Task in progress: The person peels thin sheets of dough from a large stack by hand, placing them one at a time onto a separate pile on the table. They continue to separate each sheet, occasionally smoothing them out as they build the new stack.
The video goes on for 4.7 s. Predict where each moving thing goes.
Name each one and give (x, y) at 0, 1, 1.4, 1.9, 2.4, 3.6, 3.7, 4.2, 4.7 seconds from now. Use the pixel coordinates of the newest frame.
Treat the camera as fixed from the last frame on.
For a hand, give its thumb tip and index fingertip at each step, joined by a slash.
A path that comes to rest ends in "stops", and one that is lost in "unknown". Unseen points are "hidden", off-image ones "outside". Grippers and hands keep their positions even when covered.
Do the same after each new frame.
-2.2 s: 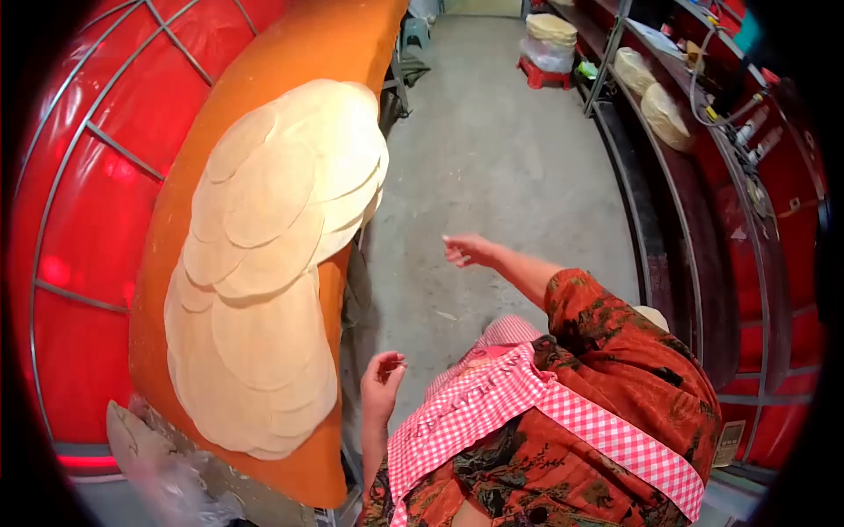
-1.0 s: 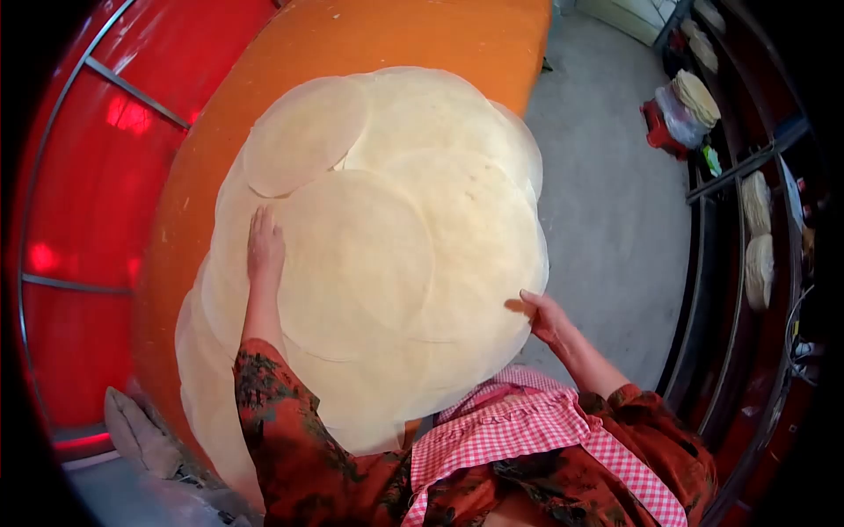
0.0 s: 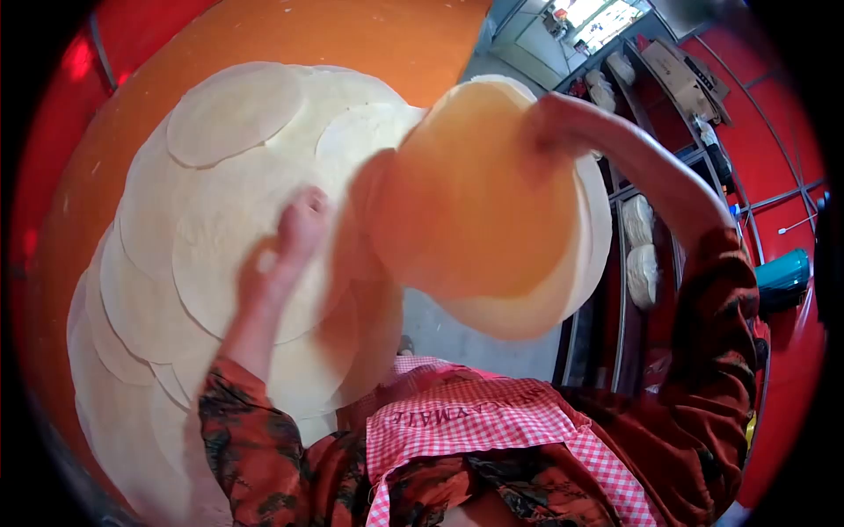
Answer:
bunch of round dough sheets: (485, 204) (351, 21) (265, 140) (265, 140) hidden hidden hidden hidden hidden
thin round dough sheet: hidden (413, 145) (419, 149) (484, 149) (390, 101) (285, 150) (285, 150) (285, 150) hidden
thin round dough sheet: hidden hidden hidden hidden (500, 166) (411, 189) (418, 189) (565, 126) (353, 38)
left hand: (321, 199)/(319, 198) (417, 195)/(418, 195) (406, 203)/(409, 200) (449, 174)/(450, 174) (346, 127)/(326, 115) (247, 186)/(221, 173) (245, 190)/(219, 177) (254, 216)/(232, 202) (269, 345)/(250, 337)
right hand: (534, 151)/(535, 156) outside (461, 139)/(476, 127) (537, 119)/(529, 113) (519, 91)/(508, 83) (449, 208)/(449, 209) (455, 204)/(458, 206) (531, 83)/(526, 85) outside/(399, 1)

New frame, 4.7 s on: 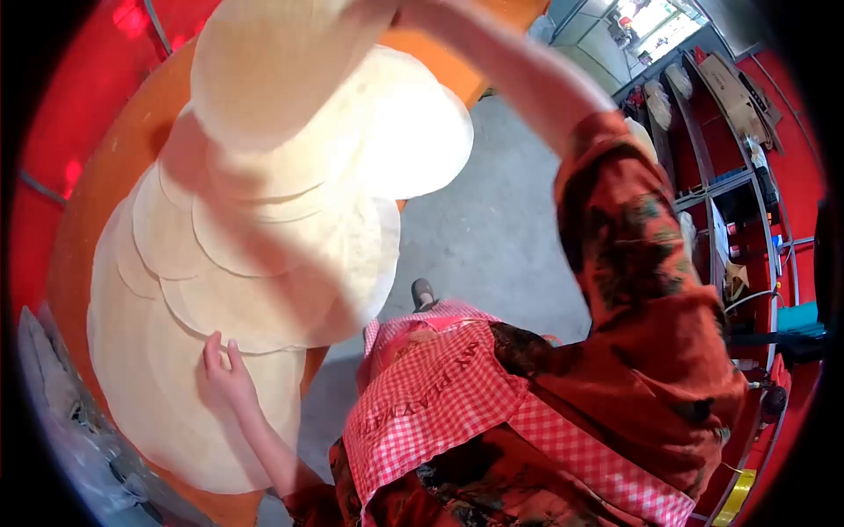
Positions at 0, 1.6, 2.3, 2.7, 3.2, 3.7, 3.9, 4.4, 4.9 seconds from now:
thin round dough sheet: (280, 66) (256, 176) hidden hidden hidden hidden hidden hidden hidden
creased round dough sheet: hidden (314, 82) (286, 140) (286, 140) (286, 140) (286, 140) (286, 140) (289, 120) (160, 75)
thin round dough sheet: hidden hidden (360, 277) (360, 277) (412, 247) (120, 159) (159, 169) (182, 186) hidden
left hand: (229, 343)/(217, 334) (260, 367)/(245, 364) (273, 369)/(255, 364) (242, 321)/(225, 304) (234, 316)/(227, 309) (160, 289)/(199, 273) (152, 281)/(191, 253) (192, 247)/(213, 247) (229, 243)/(229, 247)
right hand: (349, 8)/(344, 12) outside (396, 266)/(381, 271) (385, 287)/(380, 284) (378, 181)/(371, 179) (98, 34)/(89, 50) (228, 144)/(230, 153) (305, 109)/(295, 103) (225, 69)/(211, 66)

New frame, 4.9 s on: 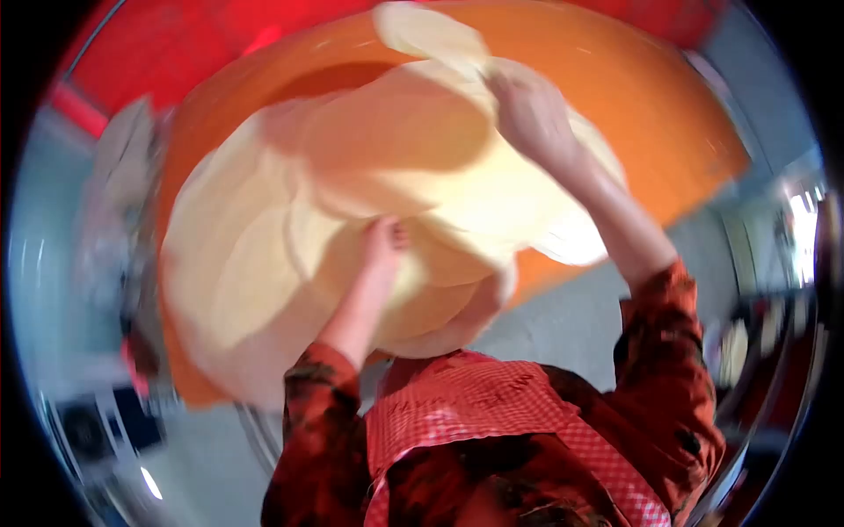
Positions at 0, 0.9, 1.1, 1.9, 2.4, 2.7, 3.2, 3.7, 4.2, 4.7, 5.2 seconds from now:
creased round dough sheet: (435, 42) (430, 162) stops
stack of round dough sheets: hidden (286, 380) (270, 382) (260, 366) (269, 361) (271, 363) (305, 419) (276, 380) (243, 189) (267, 271) (270, 258)
left hand: (393, 218)/(391, 222) (229, 394)/(234, 389) (229, 390)/(234, 383) (180, 352)/(189, 345) (213, 280)/(220, 261) (216, 239)/(219, 217) (228, 233)/(227, 210) (230, 308)/(232, 294) (186, 299)/(205, 304) (224, 314)/(239, 303) (239, 317)/(248, 312)
right hand: (501, 93)/(489, 79) (301, 412)/(306, 402) (271, 399)/(269, 387) (267, 385)/(270, 380) (277, 385)/(286, 378) (272, 387)/(283, 376) (305, 478)/(310, 473) (246, 519)/(265, 513) (257, 271)/(260, 263) (282, 354)/(292, 357) (272, 332)/(257, 308)

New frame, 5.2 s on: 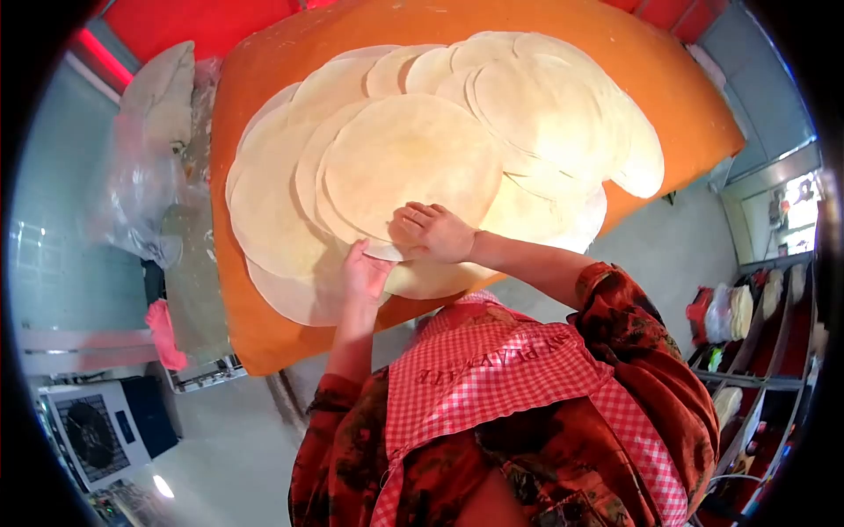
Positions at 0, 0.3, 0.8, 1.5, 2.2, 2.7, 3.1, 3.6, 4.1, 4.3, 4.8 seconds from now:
stack of round dough sheets: (409, 171) (397, 167) (391, 172) (383, 162) (374, 159) (381, 161) (400, 157) (596, 0) (558, 98) (559, 100) (566, 99)
left hand: (363, 239)/(372, 233) (351, 237)/(371, 226) (353, 237)/(372, 222) (344, 229)/(361, 217) (358, 233)/(369, 226) (349, 235)/(365, 219) (345, 221)/(372, 207) (544, 159)/(542, 154) (537, 147)/(528, 145) (541, 146)/(536, 145) (544, 139)/(544, 138)
right hand: (416, 247)/(401, 218) (415, 216)/(410, 208) (392, 246)/(380, 225) (393, 214)/(392, 213) (374, 232)/(375, 225) (359, 238)/(363, 232) (397, 226)/(395, 211) (614, 3)/(605, 1) (571, 140)/(562, 131) (576, 143)/(569, 134) (575, 151)/(572, 126)

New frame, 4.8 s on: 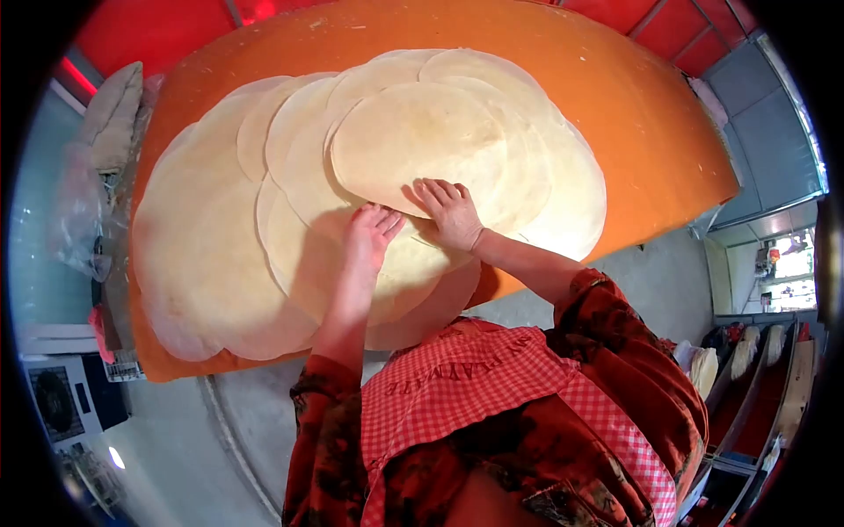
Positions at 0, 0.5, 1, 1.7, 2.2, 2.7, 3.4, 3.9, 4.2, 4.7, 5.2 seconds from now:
stack of round dough sheets: (417, 148) (403, 121) (402, 148) (360, 154) (358, 170) (370, 154) (469, 144) (474, 150) (462, 146) (466, 138) (492, 157)
left hand: (374, 205)/(378, 201) (368, 216)/(368, 214) (366, 208)/(375, 205) (332, 232)/(331, 229) (322, 229)/(326, 222) (316, 215)/(329, 210) (424, 224)/(413, 219) (433, 221)/(428, 219) (425, 218)/(429, 215) (427, 211)/(421, 207) (454, 232)/(450, 230)
right hand: (422, 218)/(417, 185) (426, 175)/(420, 169) (411, 221)/(411, 193) (383, 215)/(376, 209) (383, 230)/(368, 207) (390, 195)/(384, 190) (483, 209)/(478, 196) (487, 202)/(477, 190) (479, 205)/(470, 191) (488, 173)/(472, 165) (516, 212)/(501, 200)

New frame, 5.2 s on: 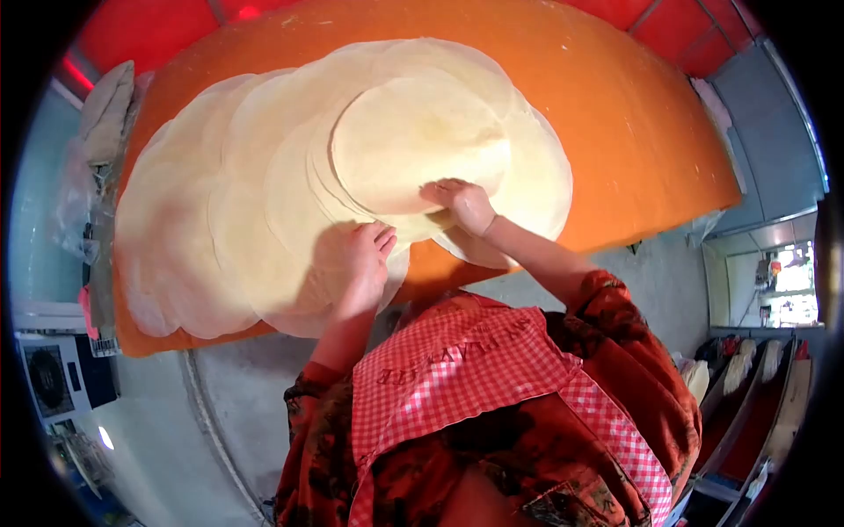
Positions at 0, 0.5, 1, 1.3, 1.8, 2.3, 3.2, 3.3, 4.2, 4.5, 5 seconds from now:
stack of round dough sheets: (419, 145) (420, 146) (418, 143) (402, 108) (402, 134) (390, 130) (384, 120) (385, 138) (413, 120) (415, 121) (407, 96)
left hand: (375, 224)/(375, 222) (388, 221)/(394, 217) (397, 215)/(401, 209) (360, 215)/(347, 208) (352, 209)/(355, 204) (357, 208)/(361, 205) (328, 218)/(324, 210) (330, 219)/(325, 211) (373, 182)/(367, 177) (376, 173)/(376, 169) (329, 205)/(320, 202)
right hand: (447, 204)/(429, 190) (437, 206)/(426, 189) (425, 224)/(420, 192) (447, 101)/(442, 103) (411, 195)/(403, 186) (395, 183)/(392, 176) (403, 151)/(384, 145) (395, 181)/(377, 174) (426, 172)/(416, 165) (421, 179)/(416, 160) (435, 107)/(425, 106)

